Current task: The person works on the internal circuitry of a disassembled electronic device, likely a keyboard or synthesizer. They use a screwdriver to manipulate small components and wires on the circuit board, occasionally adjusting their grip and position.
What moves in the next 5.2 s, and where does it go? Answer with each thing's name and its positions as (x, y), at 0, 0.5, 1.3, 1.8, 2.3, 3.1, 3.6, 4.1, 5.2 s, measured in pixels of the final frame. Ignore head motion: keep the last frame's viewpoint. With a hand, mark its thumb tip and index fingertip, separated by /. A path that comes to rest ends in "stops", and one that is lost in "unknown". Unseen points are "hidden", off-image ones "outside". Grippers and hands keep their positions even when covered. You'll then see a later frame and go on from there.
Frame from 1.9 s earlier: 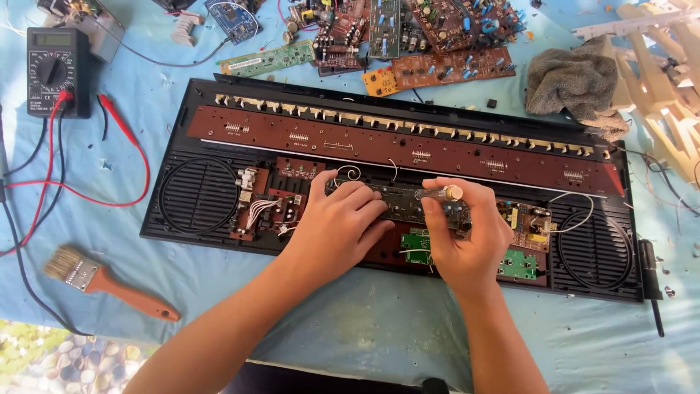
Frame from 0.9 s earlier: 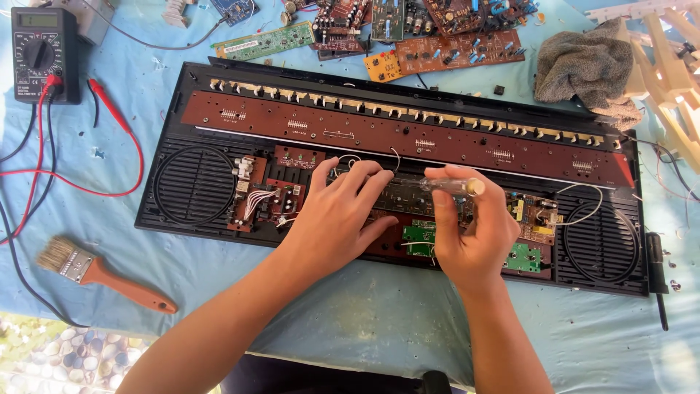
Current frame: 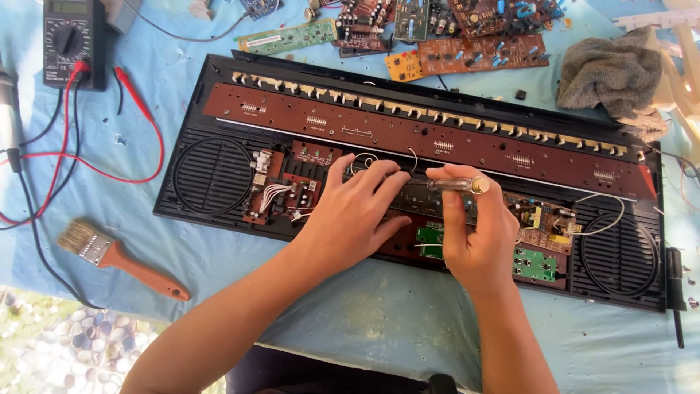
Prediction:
clear-handled tester screwdriver with brass cap: (452, 185) (446, 188) (448, 190) (450, 195) (440, 196) (578, 147) (565, 116) (548, 104) (544, 101)
left hand: (407, 216)/(403, 177) (406, 218)/(403, 177) (418, 214)/(415, 177) outside outside (443, 359)/(457, 290) (418, 204)/(390, 140) (414, 195)/(388, 146) (408, 193)/(389, 146)
right hand: (453, 190)/(448, 170) (443, 190)/(440, 174) (446, 193)/(445, 170) (447, 200)/(441, 182) (439, 199)/(430, 184) (585, 158)/(659, 122) (594, 113)/(633, 78) (563, 87)/(577, 73) (573, 89)/(560, 64)

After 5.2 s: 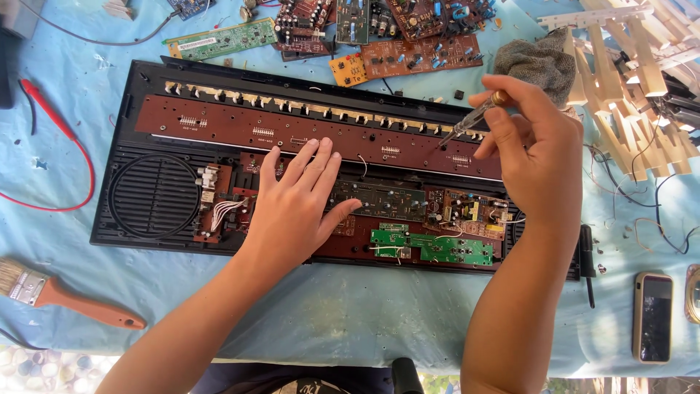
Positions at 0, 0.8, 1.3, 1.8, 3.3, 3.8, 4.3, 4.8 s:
clear-handled tester screwdriver with brass cap: (472, 117) (474, 111) (466, 112) (460, 110) (428, 113) (404, 113) (395, 115) (365, 119)
left hand: (359, 202)/(338, 158) (356, 201)/(338, 157) (355, 201)/(339, 157) (354, 200)/(339, 157) (354, 201)/(338, 157) (353, 200)/(338, 157) (353, 200)/(338, 157) (366, 210)/(349, 168)
right hand: (496, 108)/(485, 84) (505, 100)/(497, 77) (497, 98)/(488, 81) (485, 101)/(480, 84) (454, 103)/(455, 90) (424, 111)/(425, 99) (416, 113)/(414, 97) (383, 122)/(373, 106)

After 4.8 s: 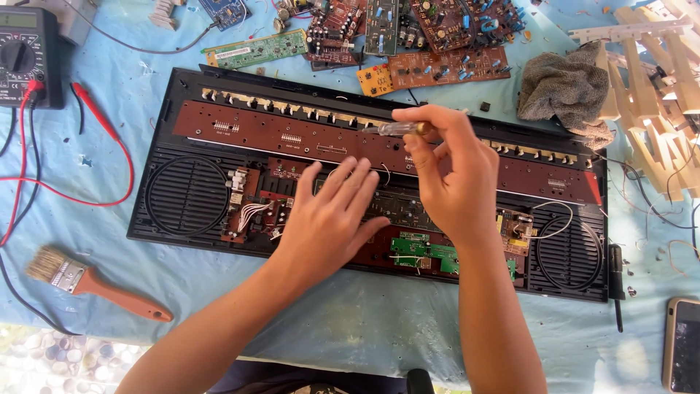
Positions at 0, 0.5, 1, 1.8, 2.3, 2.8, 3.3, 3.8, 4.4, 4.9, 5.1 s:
clear-handled tester screwdriver with brass cap: (394, 129) (393, 125) (348, 140) (318, 146) (304, 151) (298, 152) (291, 160) (282, 170) (305, 173) (397, 164) (461, 135)
left hand: (388, 218)/(374, 176) (394, 231)/(382, 200) (393, 230)/(381, 200) (388, 228)/(383, 206) (376, 221)/(384, 206) (372, 219)/(387, 204) (377, 220)/(392, 192) (381, 221)/(395, 193) (386, 225)/(388, 199) (392, 232)/(380, 206) (392, 233)/(381, 205)
right hand: (412, 133)/(402, 117) (415, 132)/(412, 117) (368, 156)/(361, 136) (340, 174)/(333, 158) (333, 181)/(327, 166) (328, 186)/(324, 171) (329, 193)/(324, 182) (329, 210)/(325, 202) (328, 208)/(338, 181) (396, 160)/(409, 142) (475, 116)/(481, 102)

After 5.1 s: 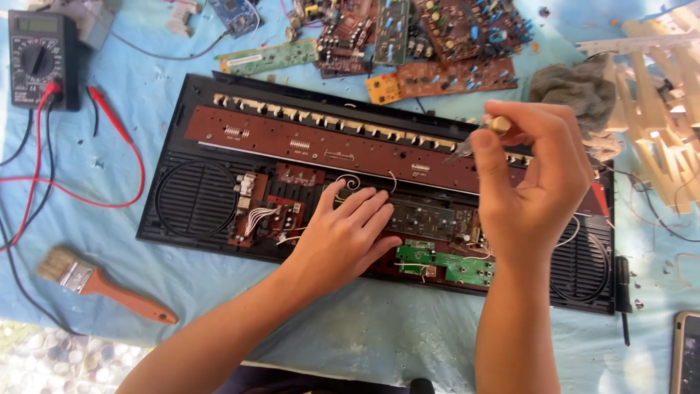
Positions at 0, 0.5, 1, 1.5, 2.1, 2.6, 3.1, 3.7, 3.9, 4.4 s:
clear-handled tester screwdriver with brass cap: (470, 143) (518, 153) (519, 140) (533, 133) (528, 129) (534, 141) (530, 144) stops
left hand: (398, 239)/(388, 211) (398, 236)/(397, 191) (398, 237)/(395, 195) stops
right hand: (484, 124)/(490, 111) (534, 124)/(553, 121) (511, 128)/(523, 122) (520, 135)/(526, 121) (523, 135)/(523, 108) (522, 145)/(527, 139) (518, 148)/(521, 145) (519, 145)/(523, 141) stops

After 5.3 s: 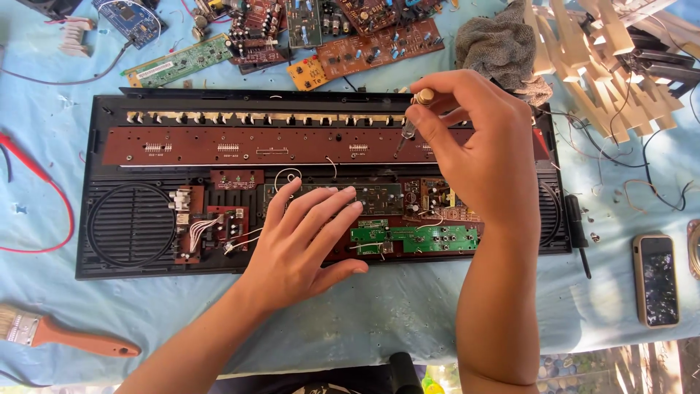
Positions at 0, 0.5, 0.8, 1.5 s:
clear-handled tester screwdriver with brass cap: (409, 127) (410, 118) (404, 128) (337, 255)
left hand: (369, 268)/(359, 205) (370, 260)/(356, 202) (367, 257)/(354, 203) (340, 268)/(334, 261)
right hand: (414, 107)/(412, 95) (406, 109)/(410, 98) (410, 115)/(409, 101) (345, 268)/(342, 238)

